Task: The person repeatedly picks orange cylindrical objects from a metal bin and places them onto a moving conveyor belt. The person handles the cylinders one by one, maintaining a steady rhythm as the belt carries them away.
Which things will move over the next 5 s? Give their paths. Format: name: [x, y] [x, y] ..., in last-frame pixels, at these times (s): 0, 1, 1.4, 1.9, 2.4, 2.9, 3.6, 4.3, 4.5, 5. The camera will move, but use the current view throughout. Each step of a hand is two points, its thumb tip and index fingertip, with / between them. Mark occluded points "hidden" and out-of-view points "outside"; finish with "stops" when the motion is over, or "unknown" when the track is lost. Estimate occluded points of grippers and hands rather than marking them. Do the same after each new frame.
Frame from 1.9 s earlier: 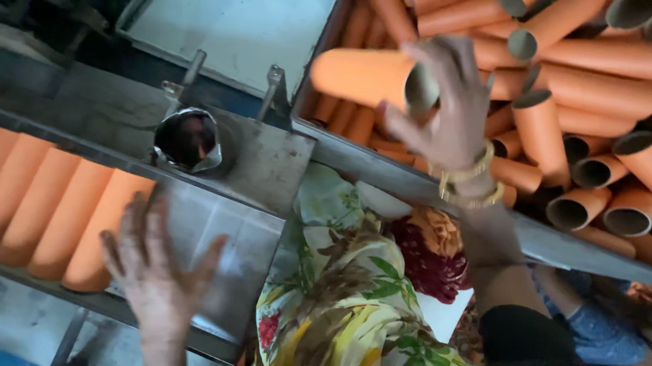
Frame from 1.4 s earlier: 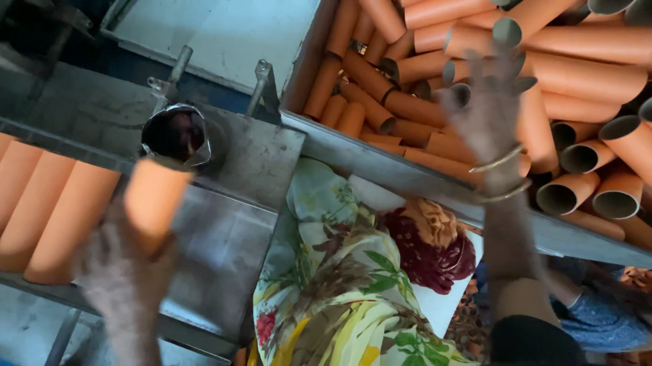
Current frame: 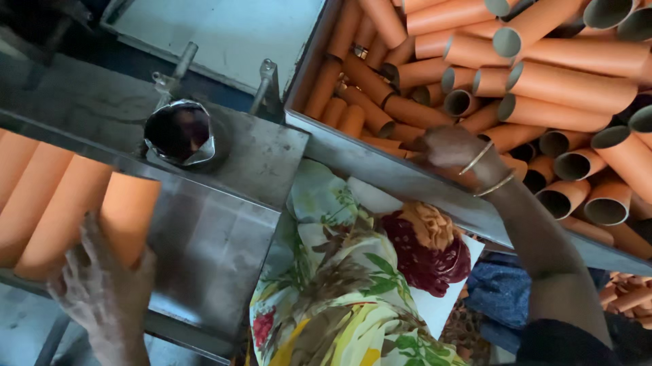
orange cardboard tube: [127, 216] outside stops
orange cardboard tube: hidden [450, 121] [298, 190] [319, 210] [127, 210] [97, 206] outside stops
orange cardboard tube: hidden hidden [438, 113] [438, 113] [438, 113] [413, 99] [162, 205] [84, 198] [79, 202] [25, 197]
orange cardboard tube: hidden hidden hidden hidden hidden [460, 63] [193, 240] [126, 212] [123, 212] [69, 209]
orange cardboard tube: hidden hidden [451, 161] [451, 161] [451, 161] [451, 161] [451, 161] [451, 161] [435, 160] [391, 131]
left hand: [146, 248]/[89, 220] [242, 236]/[193, 190] [274, 230]/[247, 180] [310, 247]/[279, 177] [146, 244]/[91, 205] [127, 250]/[78, 230] [218, 272]/[147, 212] [138, 249]/[78, 219] [141, 246]/[78, 215] [276, 248]/[232, 181]
right hand: [429, 157]/[432, 149] [470, 139]/[484, 130] [336, 219]/[341, 198] [366, 222]/[368, 222] [451, 139]/[449, 106] [458, 89]/[448, 82] [208, 207]/[181, 206] [429, 158]/[431, 138] [432, 171]/[428, 147] [364, 195]/[352, 108]

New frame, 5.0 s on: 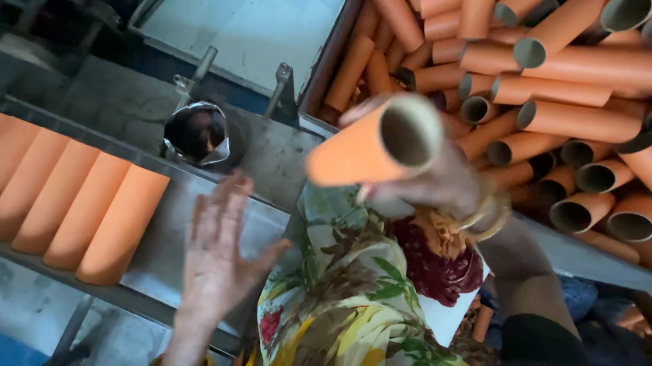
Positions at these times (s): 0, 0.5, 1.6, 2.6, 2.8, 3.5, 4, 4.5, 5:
orange cardboard tube: [372, 145] [159, 208] [142, 199] [99, 207] [99, 207] [99, 207] [99, 207] hidden hidden
orange cardboard tube: hidden hidden [371, 49] [155, 223] [134, 172] stops
orange cardboard tube: hidden hidden [390, 93] [373, 245] [368, 245] [156, 209] [114, 176] stops
orange cardboard tube: [558, 30] [558, 30] [558, 30] [558, 30] [558, 30] [568, 28] [421, 93] [217, 201] [135, 204]
orange cardboard tube: [596, 67] [596, 67] [596, 67] [596, 67] [596, 67] [596, 67] [596, 67] [596, 67] [551, 69]
left hand: [284, 248]/[244, 182] [182, 245]/[128, 209] [153, 226]/[115, 211] [162, 239]/[116, 208] [228, 246]/[181, 202] [164, 243]/[114, 204] [266, 233]/[232, 184] [220, 232]/[185, 184] [139, 240]/[112, 221]
right hand: [370, 200]/[361, 114] [353, 54]/[359, 35] [385, 73]/[384, 63] [364, 205]/[352, 201] [351, 211]/[337, 210] [524, 69]/[547, 27] [489, 130]/[477, 93] [527, 92]/[537, 76] [585, 106]/[585, 96]

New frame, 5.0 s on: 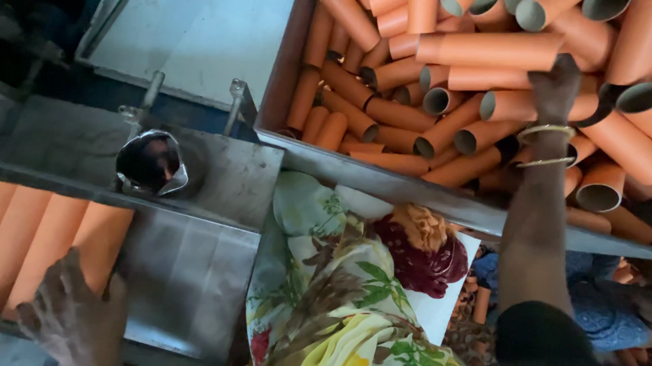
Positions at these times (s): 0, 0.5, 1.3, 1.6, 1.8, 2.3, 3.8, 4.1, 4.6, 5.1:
orange cardboard tube: [97, 249] [45, 262] [45, 262] [45, 262] [45, 262] [45, 262] hidden hidden hidden hidden
orange cardboard tube: [499, 51] [320, 161] [92, 263] outside stops
orange cardboard tube: hidden [386, 129] [281, 232] [253, 272] [216, 239] [119, 257] [18, 284] stops
orange cardboard tube: hidden [517, 95] [517, 95] [517, 95] [517, 95] [513, 89] [209, 236] [106, 255] [101, 249] outside
orange cardboard tube: hidden hidden hidden hidden hidden hidden hidden hidden [446, 89] [265, 232]
orange cardboard tube: hidden hidden hidden hidden hidden hidden hidden hidden [454, 113] [382, 250]
left hand: [109, 284]/[76, 271] [264, 272]/[211, 233] [152, 272]/[91, 253] [286, 298]/[244, 232] [226, 269]/[181, 221] [131, 294]/[85, 270] [224, 269]/[184, 232] [132, 287]/[77, 263] [128, 279]/[84, 265] [272, 281]/[233, 220]
right hand: [537, 82]/[535, 72] [399, 165]/[404, 164] [336, 220]/[327, 224] [296, 277]/[284, 287] [383, 151]/[379, 107] [552, 90]/[570, 72] [311, 172]/[295, 152] [428, 122]/[426, 111] [452, 91]/[448, 90] [429, 237]/[408, 220]

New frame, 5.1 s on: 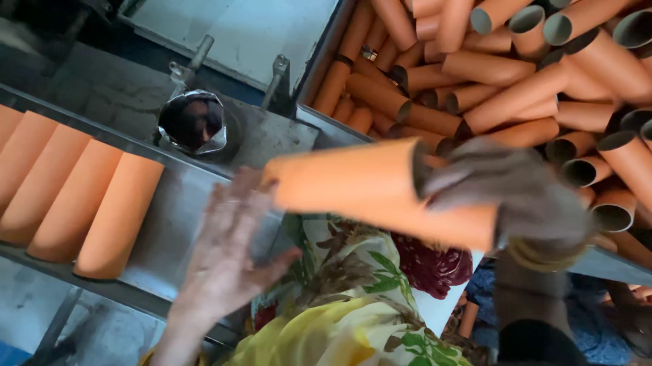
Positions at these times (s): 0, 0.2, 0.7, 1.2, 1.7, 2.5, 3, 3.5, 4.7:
orange cardboard tube: [344, 178] [294, 224] [115, 196] [11, 184] stops
orange cardboard tube: [433, 222] [363, 247] [333, 224] [257, 212] [140, 216] [69, 200] stops
orange cardboard tube: hidden hidden [458, 70] [458, 70] [452, 79] [273, 183] [139, 206] [130, 199] [80, 209]
orange cardboard tube: hidden hidden hidden [374, 42] [374, 42] [374, 42] [374, 42] [381, 25] [365, 23]
orange cardboard tube: hidden hidden hidden hidden [370, 101] [370, 101] [370, 101] [365, 78] [379, 82]
left hand: [292, 251]/[272, 183] [278, 266]/[276, 196] [161, 233]/[113, 197] [244, 240]/[223, 195] [147, 248]/[103, 214] [254, 223]/[232, 168] [143, 245]/[99, 210] [141, 239]/[91, 214] [132, 228]/[80, 213]
right hand: [460, 227]/[442, 208] [391, 222]/[355, 236] [393, 220]/[348, 213] [362, 144]/[346, 124] [468, 75]/[488, 50] [323, 168]/[309, 148] [386, 136]/[395, 87] [389, 109]/[398, 57] [424, 66]/[418, 65]

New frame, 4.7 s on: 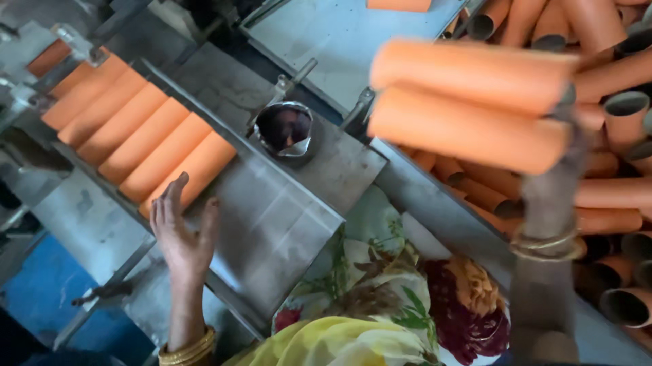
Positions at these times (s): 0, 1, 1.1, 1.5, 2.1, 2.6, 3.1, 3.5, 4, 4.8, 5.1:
orange cardboard tube: [469, 76] [218, 202] [219, 197] [222, 189] [190, 154] stops
orange cardboard tube: [464, 130] [259, 218] [254, 212] [245, 206] [235, 198] [221, 170] stops
orange cardboard tube: hidden hidden hidden hidden [484, 169] [381, 217] [235, 201] [240, 190] [248, 198] hidden hidden
orange cardboard tube: hidden hidden hidden [448, 113] [448, 113] [448, 113] [448, 113] [467, 101] [388, 199] [233, 190] [237, 194]
left hand: [214, 201]/[183, 177] [253, 252]/[222, 214] [252, 240]/[223, 209] [244, 234]/[212, 196] [243, 228]/[213, 194] [363, 264]/[333, 183] [233, 230]/[208, 188] [247, 221]/[223, 181] [345, 233]/[342, 181] [220, 222]/[193, 188] [225, 218]/[191, 189]
right hand: [514, 125]/[508, 122] [342, 161]/[340, 134] [395, 157]/[396, 134] [488, 168]/[496, 141] [491, 176]/[506, 149] [375, 258]/[369, 200] [456, 127]/[459, 93] [450, 129]/[456, 103] [421, 266]/[403, 222] [462, 177]/[466, 145] [470, 166]/[462, 141]

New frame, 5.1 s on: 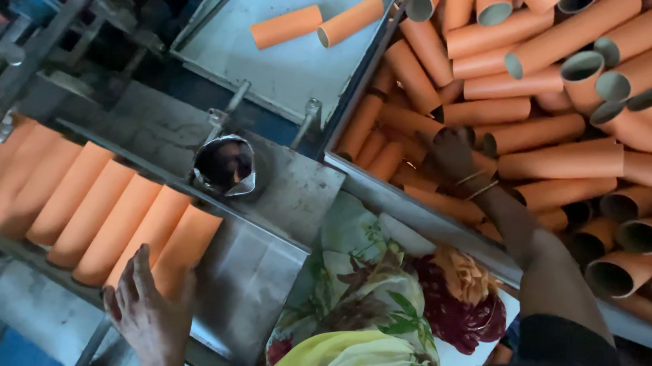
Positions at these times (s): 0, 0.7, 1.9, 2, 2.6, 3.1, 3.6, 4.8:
orange cardboard tube: [185, 249] [163, 259] [162, 287] stops
orange cardboard tube: hidden [476, 65] [205, 276] [206, 271] [163, 285] stops
orange cardboard tube: hidden [450, 112] [211, 261] [208, 259] [182, 247] [189, 249] [167, 268] [167, 268]
orange cardboard tube: hidden hidden [547, 154] [547, 154] [551, 161] [538, 149] [341, 224] [184, 263]
orange cardboard tube: hidden hidden [549, 189] [549, 189] [529, 200] [512, 209] [378, 299] [259, 259]
left hand: [189, 269]/[143, 250] [183, 269]/[138, 252] [220, 282]/[171, 244] [217, 279]/[169, 247] [210, 273]/[170, 251] [211, 273]/[176, 249] [306, 317]/[259, 283] [273, 290]/[236, 241]
right hand: [430, 150]/[418, 129] [522, 99]/[509, 99] [567, 129]/[600, 107] [600, 144]/[633, 130] [569, 157]/[614, 134] [542, 160]/[559, 145] [418, 282]/[424, 291] [407, 199]/[398, 185]

